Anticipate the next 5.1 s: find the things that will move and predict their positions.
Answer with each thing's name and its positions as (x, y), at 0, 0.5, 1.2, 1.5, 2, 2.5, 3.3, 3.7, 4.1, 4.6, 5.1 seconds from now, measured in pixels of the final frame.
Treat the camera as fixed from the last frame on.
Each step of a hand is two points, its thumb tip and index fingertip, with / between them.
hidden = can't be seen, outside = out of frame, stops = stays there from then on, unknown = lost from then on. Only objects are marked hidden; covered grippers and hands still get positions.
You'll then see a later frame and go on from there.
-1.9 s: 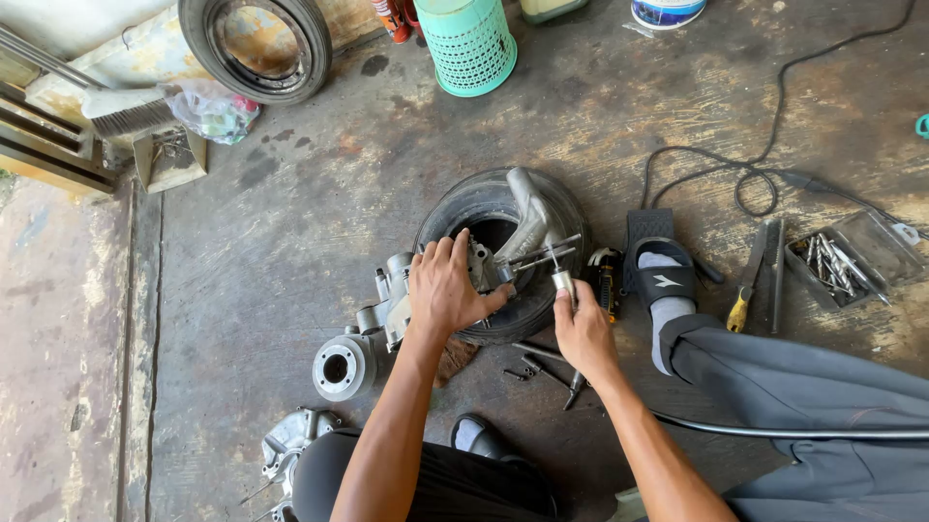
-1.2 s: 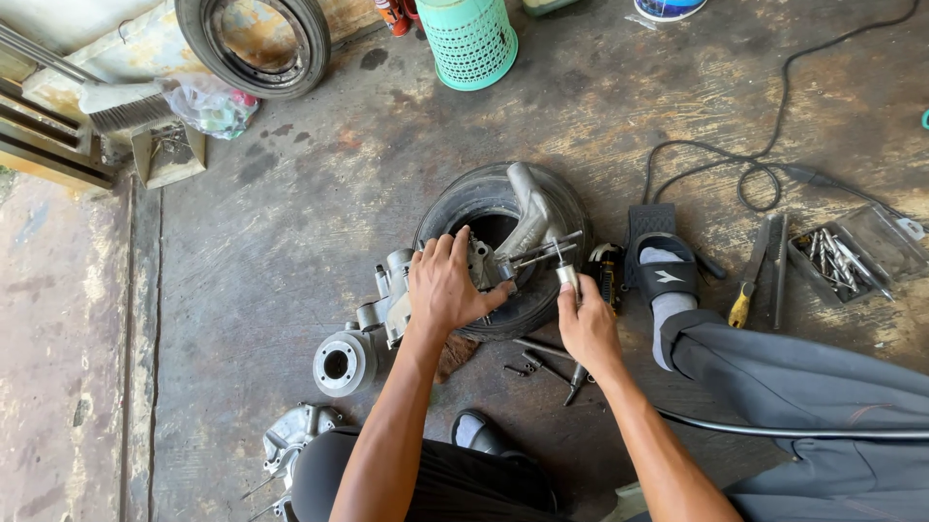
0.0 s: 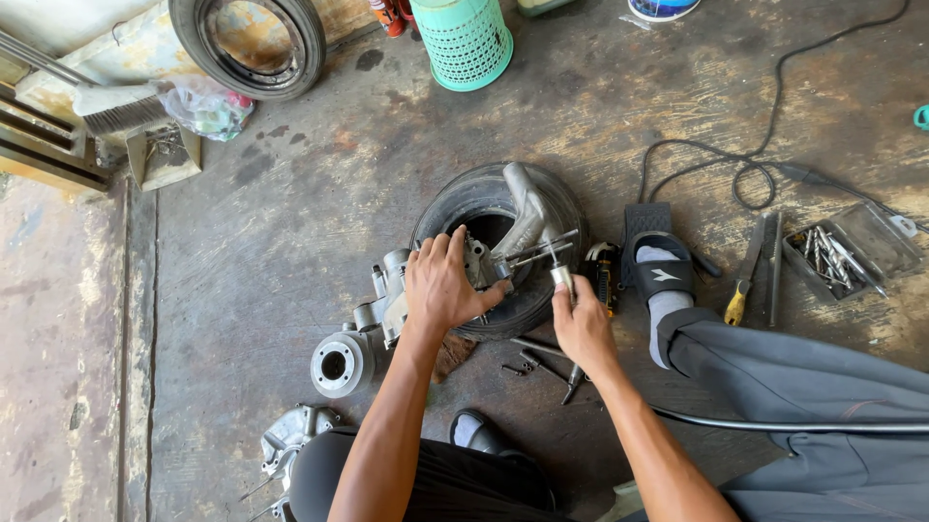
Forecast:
silver engine crankcase with long arm and studs: (464, 264) (464, 265) (465, 267) (459, 263) (450, 255) (456, 252) (444, 270) stops
left hand: (500, 288)/(460, 226) (501, 288)/(462, 228) (503, 290)/(463, 228) (497, 287)/(461, 221) (508, 288)/(488, 221) (510, 282)/(486, 216) (485, 294)/(446, 254) (492, 299)/(453, 261) stops
right hand: (561, 289)/(556, 285) (559, 289)/(557, 285) (554, 291)/(554, 287) (568, 290)/(561, 284) (578, 292)/(575, 283) (573, 291)/(573, 289) (559, 292)/(558, 284) (547, 295)/(546, 290) (550, 297)/(550, 292) stops

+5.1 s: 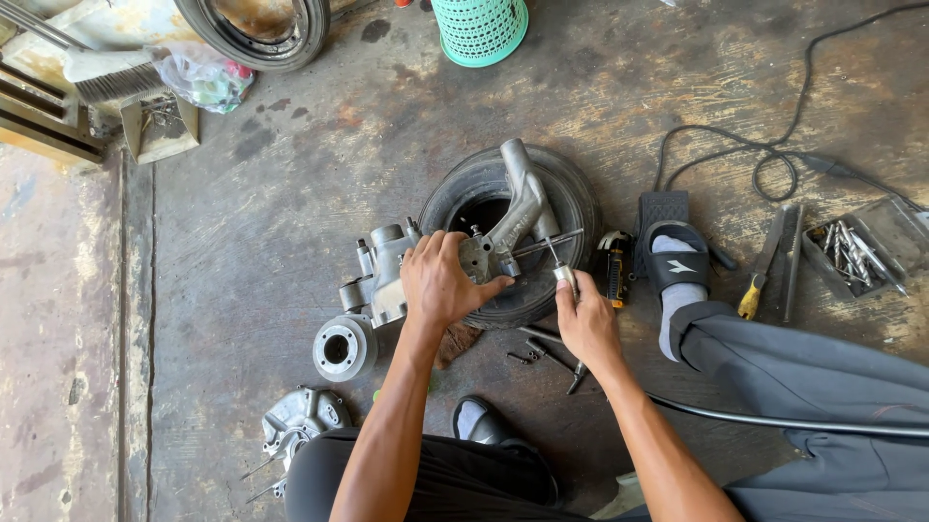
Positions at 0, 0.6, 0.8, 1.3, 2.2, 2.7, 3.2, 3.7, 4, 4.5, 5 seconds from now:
silver engine crankcase with long arm and studs: (451, 258) (438, 264) stops
silver flexible-shaft rotary grinder handpiece: (566, 281) (560, 222) (557, 232) (556, 247) (550, 246) stops
left hand: (503, 283)/(464, 242) (492, 267)/(440, 238) (490, 265)/(439, 237) (495, 268)/(444, 239) stops
right hand: (564, 285)/(562, 279) (552, 227)/(555, 217) (554, 240)/(560, 228) (548, 251)/(554, 239) (542, 251)/(550, 240) (541, 252)/(549, 244) (543, 252)/(550, 244) (541, 253)/(549, 246) (545, 252)/(554, 244) (543, 252)/(547, 243) (541, 251)/(546, 245)

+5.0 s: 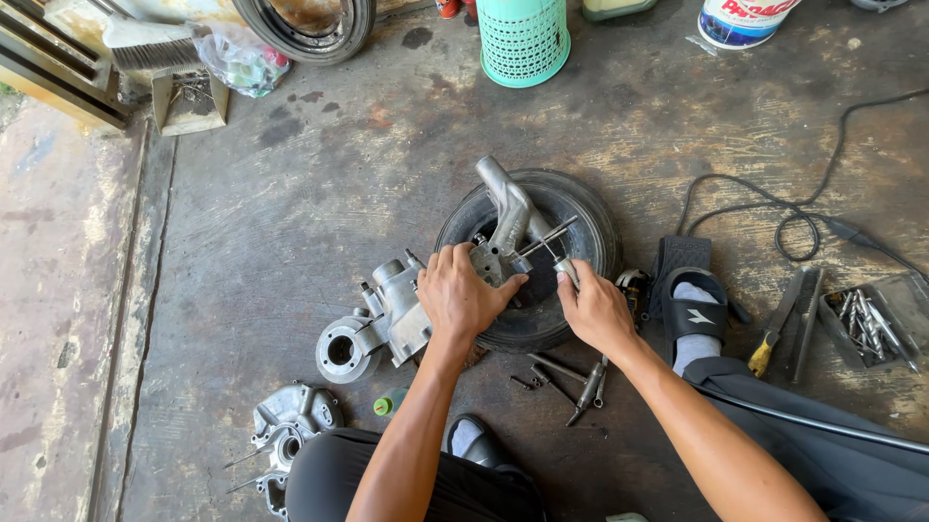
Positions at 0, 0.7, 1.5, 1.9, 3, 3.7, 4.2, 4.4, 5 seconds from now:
right hand: (563, 275)/(566, 269) (562, 277)/(565, 271) (561, 277)/(566, 271) (563, 275)/(566, 271) (557, 278)/(562, 273) (566, 274)/(572, 270) (571, 273)/(579, 273) (564, 279)/(579, 275) (572, 272)/(591, 276)

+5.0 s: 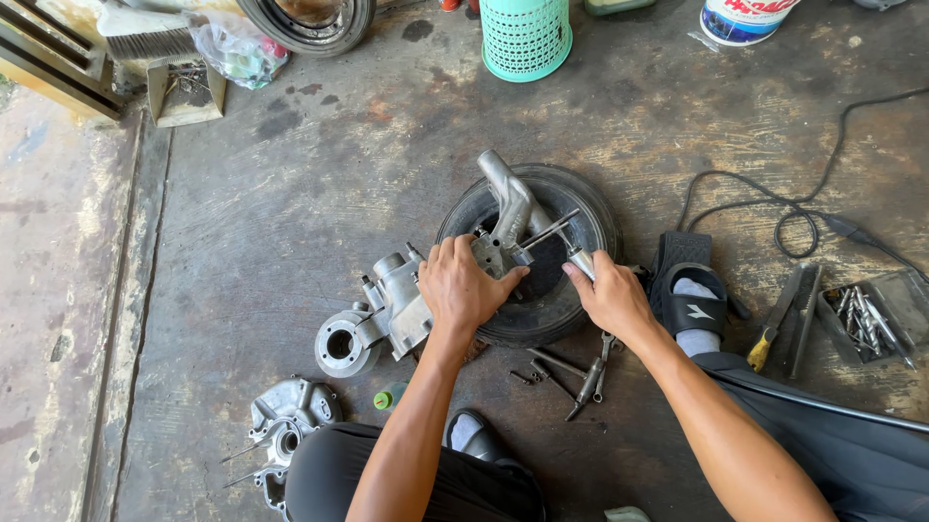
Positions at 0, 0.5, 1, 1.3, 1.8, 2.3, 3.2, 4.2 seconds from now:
silver engine crankcase with long arm and studs: (457, 265) (457, 265) (458, 264) (458, 264) (457, 262) (456, 266) (454, 259) (483, 240)
silver flexible-shaft rotary grinder handpiece: (584, 264) (583, 264) (584, 264) (583, 265) (588, 267) (591, 272) (593, 273) (621, 280)
left hand: (520, 274)/(471, 242) (521, 274)/(472, 242) (521, 272)/(472, 240) (521, 272)/(472, 239) (519, 270)/(470, 238) (503, 260)/(451, 229) (484, 228)/(439, 211) (520, 205)/(500, 186)
right hand: (570, 269)/(588, 273) (571, 269)/(587, 273) (571, 269)/(588, 271) (570, 272)/(588, 273) (574, 272)/(591, 271) (573, 278)/(592, 269) (577, 281)/(595, 269) (601, 275)/(618, 270)

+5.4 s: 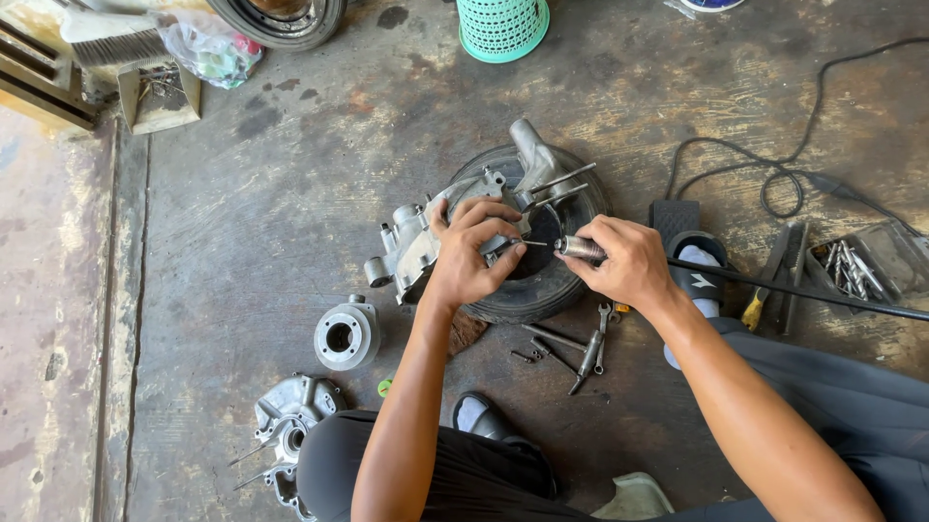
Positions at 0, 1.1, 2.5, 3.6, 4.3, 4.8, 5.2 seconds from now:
silver engine crankcase with long arm and studs: (460, 225) (461, 224) (459, 219) (474, 210) (493, 217) stops
silver flexible-shaft rotary grinder handpiece: (584, 249) (580, 253) (580, 249) (611, 218) (679, 199) (672, 160) (667, 192)
left hand: (527, 247)/(515, 246) (530, 249)/(524, 249) (543, 243)/(539, 232) (567, 210)/(533, 184) (650, 176)/(662, 171) (634, 142)/(644, 137) (634, 163)/(631, 166)
right hand: (567, 253)/(583, 241) (563, 259)/(577, 244) (562, 261)/(566, 240) (589, 232)/(598, 210) (752, 189)/(747, 192) (767, 265)/(776, 249) (724, 274)/(741, 276)

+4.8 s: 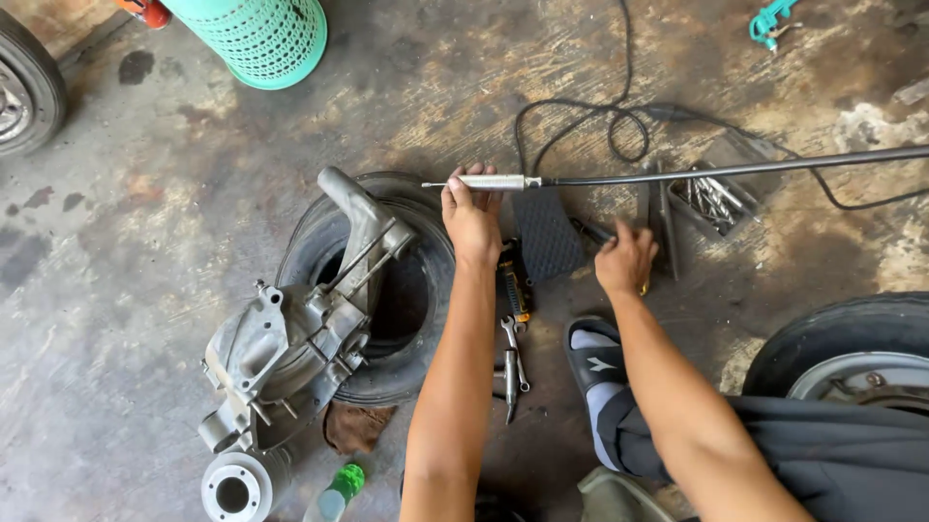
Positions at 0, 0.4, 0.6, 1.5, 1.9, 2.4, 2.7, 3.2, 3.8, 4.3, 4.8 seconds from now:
silver flexible-shaft rotary grinder handpiece: (491, 183) (496, 217) (486, 227) (451, 338) (462, 366) (462, 353) (474, 350) (478, 345) stops
black-handled chuck key: (595, 233) (589, 248) (559, 272) (560, 359) (468, 319) (514, 355) (515, 339) (511, 309) (505, 316) (500, 317) (496, 325)
left hand: (449, 179)/(459, 168) (455, 202)/(456, 202) (442, 204)/(446, 203) (410, 315)/(424, 311) (421, 351)/(442, 328) (422, 334)/(448, 317) (437, 333)/(462, 316) (443, 328)/(466, 302) (444, 331)/(433, 283) (439, 329)/(437, 288) (437, 327)/(445, 290)
right hand: (614, 238)/(616, 221) (585, 257)/(599, 254) (557, 278)/(564, 265) (547, 381)/(531, 356) (450, 347)/(431, 312) (508, 374)/(488, 351) (508, 356)/(496, 333) (517, 328)/(516, 304) (516, 336)/(509, 311) (517, 320)/(515, 319) (508, 326)/(516, 314)

